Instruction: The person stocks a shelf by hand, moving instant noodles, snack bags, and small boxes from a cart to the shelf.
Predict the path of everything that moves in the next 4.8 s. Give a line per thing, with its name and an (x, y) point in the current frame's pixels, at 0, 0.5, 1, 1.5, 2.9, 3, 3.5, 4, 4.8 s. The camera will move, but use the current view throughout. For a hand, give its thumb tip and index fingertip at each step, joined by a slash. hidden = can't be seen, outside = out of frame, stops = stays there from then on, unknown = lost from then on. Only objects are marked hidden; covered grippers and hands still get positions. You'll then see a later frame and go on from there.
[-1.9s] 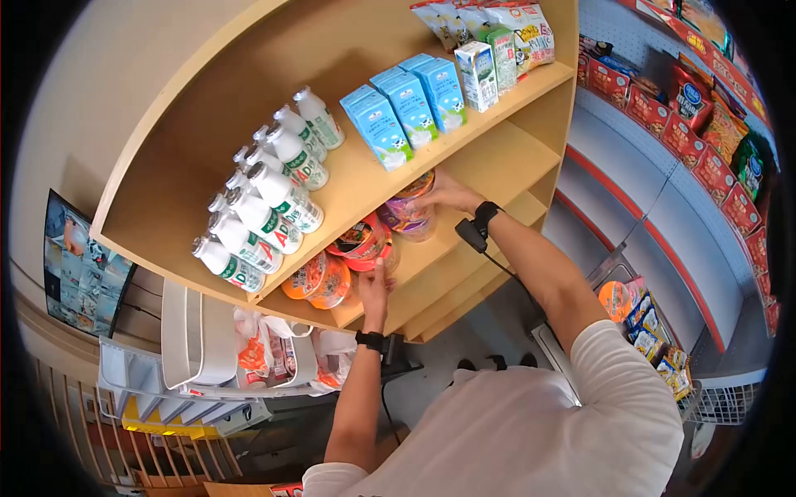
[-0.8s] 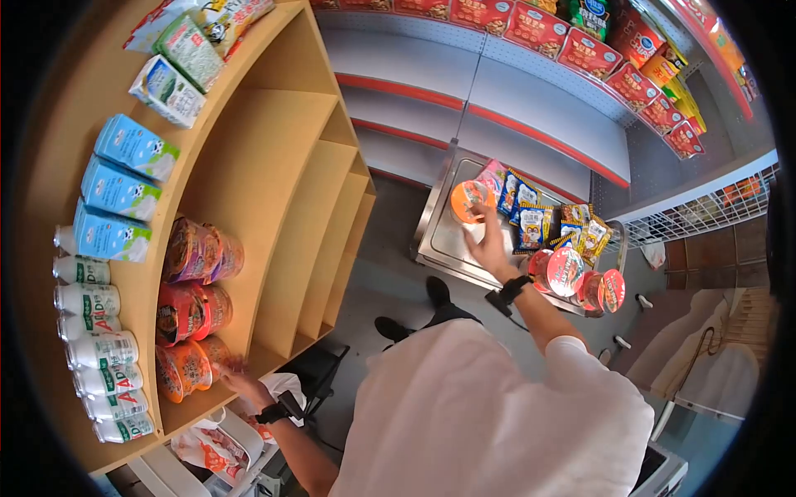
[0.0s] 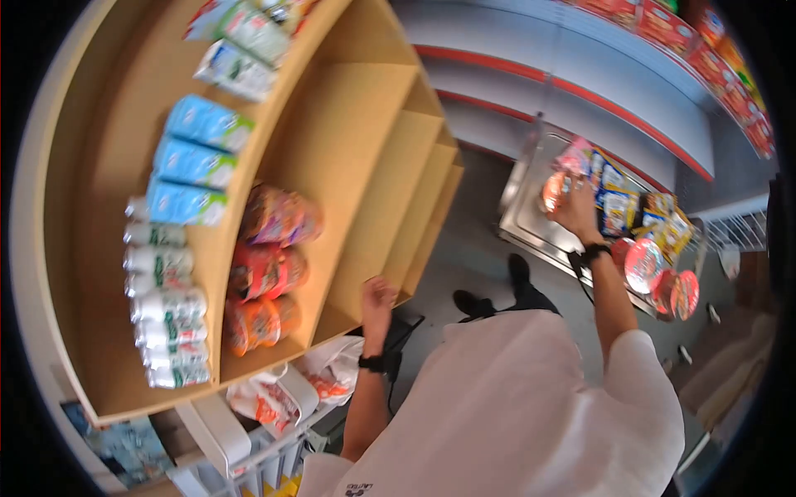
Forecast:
orange instant noodle cup: (556, 193) (471, 232) (432, 226) (300, 187) (307, 160) (308, 161) (316, 155) (391, 183) (410, 184)
left hand: (391, 287)/(382, 278) (482, 279)/(456, 227) (449, 265)/(428, 228) (338, 285)/(301, 266) (343, 330)/(321, 315) (336, 326)/(311, 314) (310, 290)/(277, 298) (304, 262)/(282, 257) (301, 263)/(268, 259)
right hand: (551, 211)/(566, 173) (470, 274)/(492, 204) (444, 280)/(463, 187) (307, 219)/(298, 151) (332, 180)/(333, 121) (326, 183)/(326, 123) (322, 182)/(327, 135) (392, 224)/(417, 156) (408, 226)/(431, 159)

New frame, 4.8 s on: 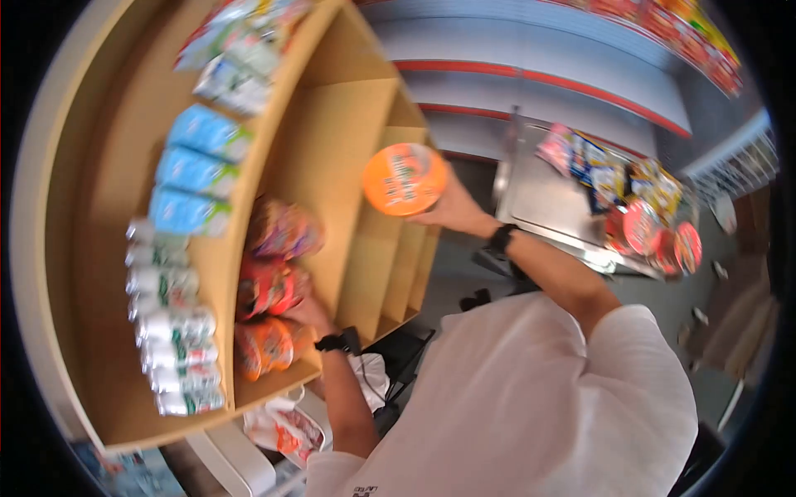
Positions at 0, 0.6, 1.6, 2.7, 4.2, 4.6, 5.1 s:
orange instant noodle cup: (407, 180) (378, 196) (403, 178) (389, 214) hidden hidden hidden
stack of red and black noodle cups: (272, 287) (276, 287) (273, 283) (285, 248) (285, 248) (285, 248) (282, 254)
left hand: (308, 277)/(274, 278) (313, 294)/(279, 306) (302, 282)/(266, 288) (304, 340)/(283, 369) (300, 336)/(285, 367) (304, 332)/(292, 360) (308, 342)/(291, 357)
right hand: (410, 220)/(423, 155) (388, 235)/(391, 173) (408, 219)/(414, 163) (401, 253)/(395, 195) (293, 306)/(281, 305) (311, 272)/(303, 229) (291, 275)/(284, 229)

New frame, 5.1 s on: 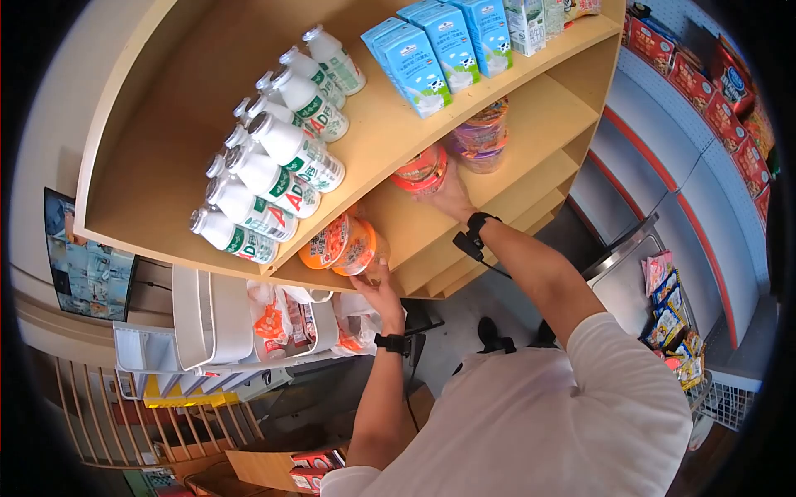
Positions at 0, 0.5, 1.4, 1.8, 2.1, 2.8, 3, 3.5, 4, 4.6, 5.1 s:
stack of purple noodle cups: (480, 137) (480, 137) (462, 149) (447, 163) (440, 160) stops
stack of red and black noodle cups: (420, 171) (388, 201) stops
stack of red noodle cups: (659, 377) (659, 377) (659, 377) (659, 377) (659, 377) (659, 377) (659, 377) (656, 378) (665, 321) (525, 116) (505, 115)
left hand: (383, 262)/(351, 262) (378, 255)/(346, 258) (413, 274)/(392, 263) (437, 276)/(419, 260) (475, 291)/(471, 277) (609, 365)/(629, 338) (634, 388)/(662, 342) (659, 392)/(676, 363) (664, 353)/(667, 298) (544, 157)/(532, 130) (523, 143)/(481, 116)
right hand: (415, 195)/(438, 153) (392, 229)/(408, 181) (460, 186)/(481, 137) (444, 200)/(457, 152) (521, 225)/(546, 193) (643, 408)/(650, 410) (640, 413)/(655, 411) (633, 387)/(647, 375) (656, 338)/(682, 305) (534, 159)/(543, 110) (521, 147)/(519, 102)

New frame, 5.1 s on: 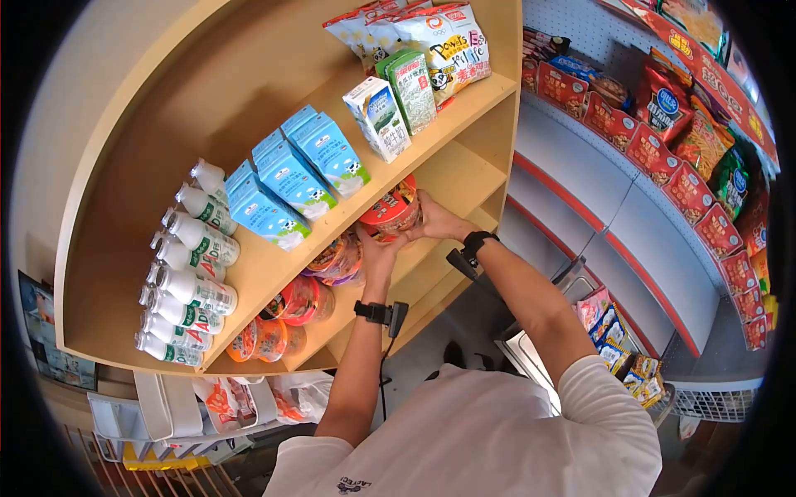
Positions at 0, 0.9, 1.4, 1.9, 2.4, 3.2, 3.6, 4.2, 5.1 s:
stack of red and black noodle cups: (300, 301) (300, 301) (300, 301) (300, 301) (300, 301) (300, 301) (300, 301) (281, 311) (291, 311)
stack of red noodle cups: (391, 209) (380, 222) (379, 217) (380, 218) (380, 219) (381, 227) (381, 220) stops
left hand: (409, 235)/(370, 211) (424, 291)/(381, 263) (399, 359)/(373, 335) (393, 360)/(381, 346) (375, 326)/(360, 310) (370, 268)/(324, 276) (369, 282)/(329, 287) (297, 327)/(299, 324) (298, 321)/(289, 317)
right hand: (407, 240)/(407, 189) (395, 247)/(386, 192) (397, 244)/(395, 192) (392, 236)/(377, 193) (392, 231)/(390, 179) (387, 257)/(393, 199) (414, 254)/(428, 223) (278, 333)/(263, 303) (304, 316)/(265, 306)

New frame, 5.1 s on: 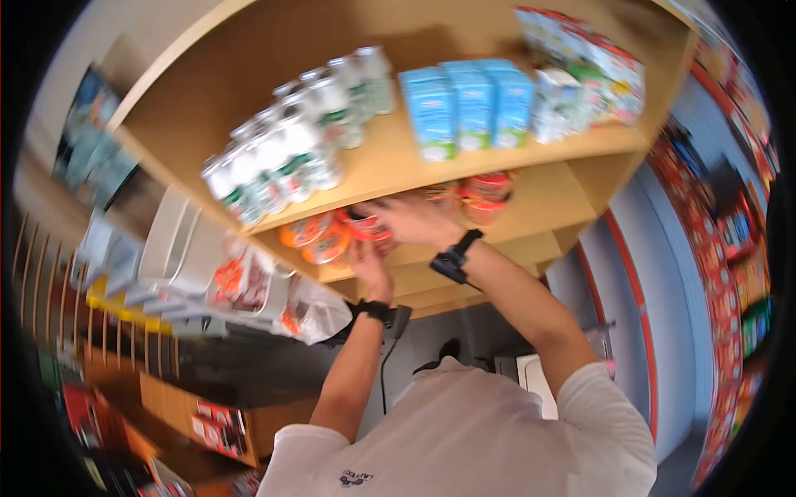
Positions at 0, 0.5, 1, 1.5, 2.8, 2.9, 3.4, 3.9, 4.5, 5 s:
stack of red and black noodle cups: (366, 225) (383, 217) stops
red instant noodle cup: hidden outside outside outside (594, 489) (610, 466) (606, 299) (568, 174) (559, 182) (559, 182)
red instant noodle cup: hidden outside outside outside outside (592, 488) (579, 304) (508, 278) (526, 276) (589, 233)
left hand: (366, 237)/(357, 230) (445, 296)/(447, 298) (527, 378)/(520, 377) (549, 492)/(582, 483) outside/(624, 494) outside/(633, 472) (565, 340)/(576, 304) (502, 325)/(495, 271) (522, 313)/(507, 270) (584, 253)/(570, 217)
right hand: (387, 231)/(358, 203) (556, 336)/(564, 316) (526, 493)/outside (533, 495)/outside outside (550, 489)/(580, 484) (563, 335)/(623, 302) (553, 192)/(590, 161) (567, 206)/(578, 186) (573, 260)/(601, 222)

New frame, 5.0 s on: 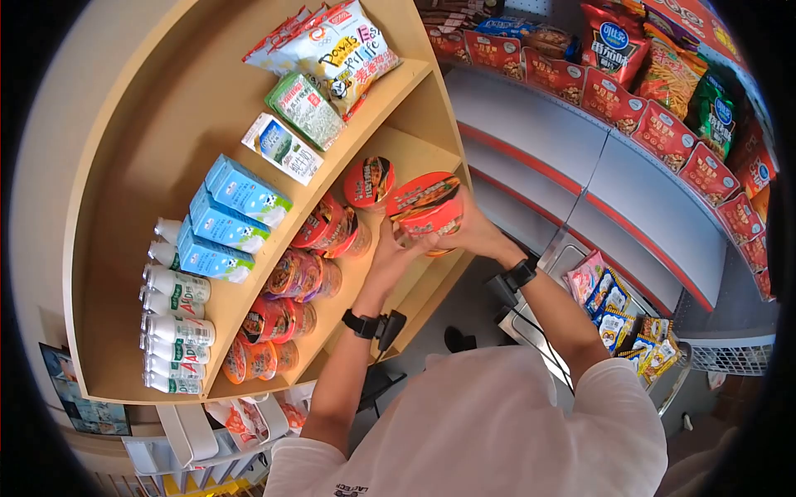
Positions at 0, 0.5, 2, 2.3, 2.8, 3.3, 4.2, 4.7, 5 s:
red instant noodle cup: (371, 183) (375, 181) (369, 199) (369, 199) (369, 199) (369, 199) (375, 197) stops
red instant noodle cup: (427, 210) (530, 222) (405, 174) (376, 164) (361, 177) stops
left hand: (433, 235)/(405, 205) (399, 189)/(365, 157) (422, 343)/(423, 327) (412, 362)/(408, 345) (401, 370)/(394, 351) (402, 369)/(396, 352) (397, 370)/(391, 354) (400, 361)/(394, 346) (404, 373)/(403, 369)
right hand: (429, 248)/(443, 179) (520, 250)/(546, 197) (403, 191)/(401, 157) (371, 186)/(380, 142) (361, 198)/(364, 147) (364, 196)/(365, 149) (373, 209)/(376, 162) (428, 209)/(424, 179) (505, 219)/(502, 196)

